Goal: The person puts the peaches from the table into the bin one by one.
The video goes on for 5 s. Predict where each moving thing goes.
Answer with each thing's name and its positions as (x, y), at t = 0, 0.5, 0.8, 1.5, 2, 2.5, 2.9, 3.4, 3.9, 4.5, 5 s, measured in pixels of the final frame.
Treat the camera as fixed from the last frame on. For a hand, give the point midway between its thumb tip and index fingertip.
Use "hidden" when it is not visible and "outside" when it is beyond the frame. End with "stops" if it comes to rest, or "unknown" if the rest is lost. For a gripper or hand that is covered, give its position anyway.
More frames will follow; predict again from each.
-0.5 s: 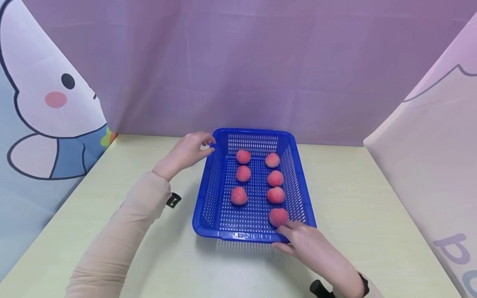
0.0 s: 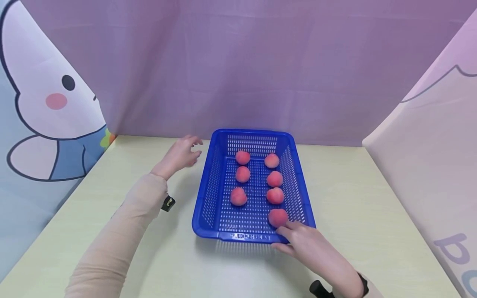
left hand: (200, 147) (194, 151) (193, 153) (193, 155) (191, 158) (191, 160) (188, 161) (188, 160) (190, 157) (191, 152) (193, 152)

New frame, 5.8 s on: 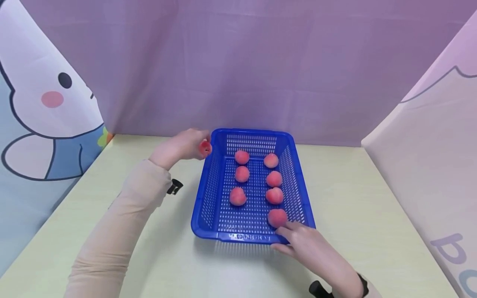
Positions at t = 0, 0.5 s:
pink peach: (204, 149) (225, 159)
left hand: (205, 149) (226, 161)

